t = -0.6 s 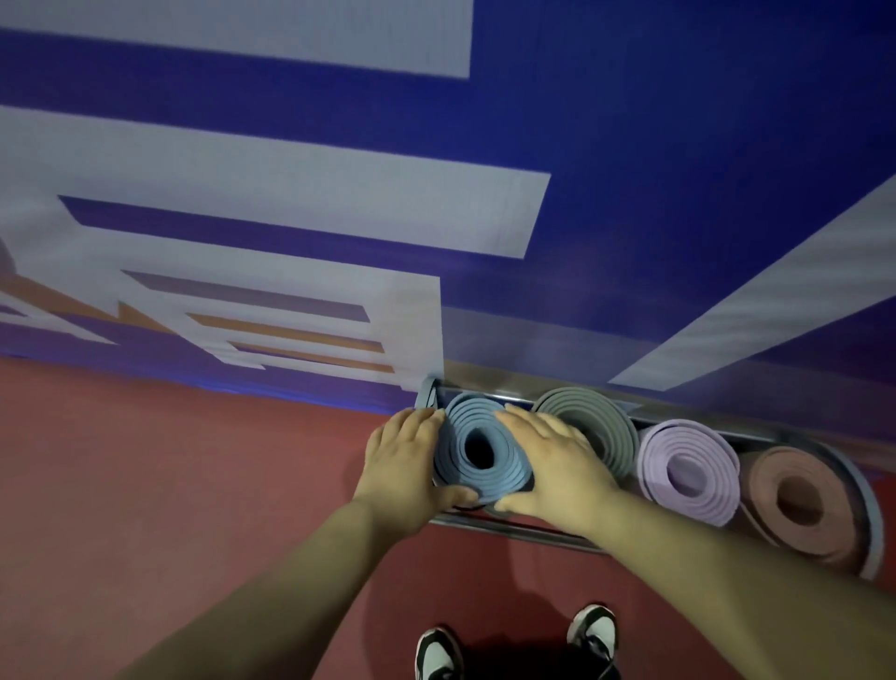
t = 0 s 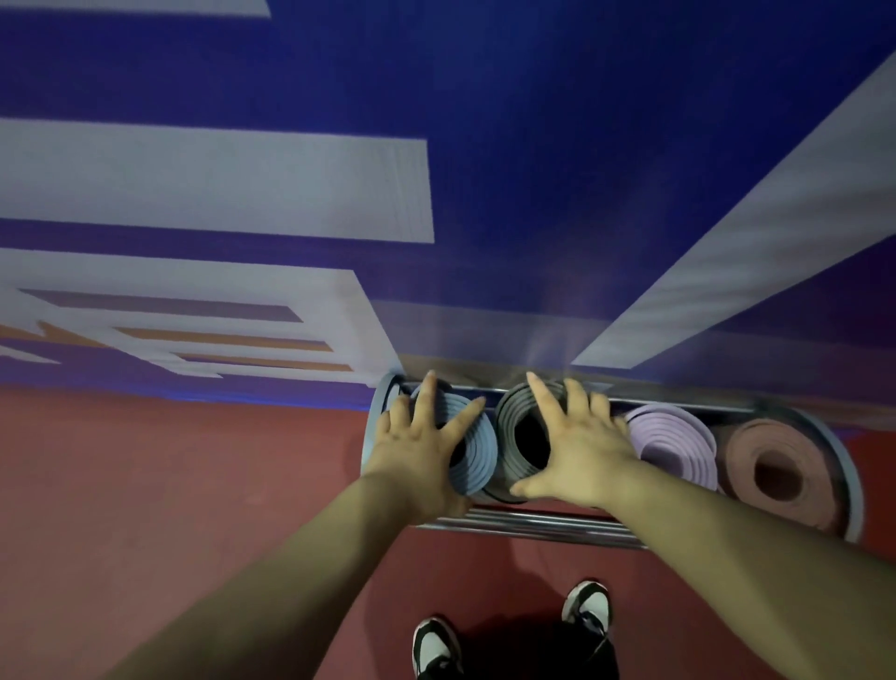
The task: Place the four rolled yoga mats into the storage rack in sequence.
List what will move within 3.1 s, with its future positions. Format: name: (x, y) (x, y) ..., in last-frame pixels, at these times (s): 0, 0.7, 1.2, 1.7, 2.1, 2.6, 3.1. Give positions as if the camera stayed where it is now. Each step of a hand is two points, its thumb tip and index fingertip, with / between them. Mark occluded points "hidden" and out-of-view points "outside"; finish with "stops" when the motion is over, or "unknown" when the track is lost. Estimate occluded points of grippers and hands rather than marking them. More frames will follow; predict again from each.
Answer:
left hand: (470, 498)/(478, 393) (463, 490)/(469, 403) (461, 486)/(476, 397) (484, 491)/(483, 397) (591, 507)/(573, 416) (578, 486)/(558, 403) (668, 517)/(666, 452)
right hand: (512, 488)/(536, 369) (530, 497)/(525, 388) (503, 504)/(516, 390) (522, 508)/(530, 399) (634, 502)/(645, 393) (625, 517)/(632, 408) (724, 539)/(735, 421)

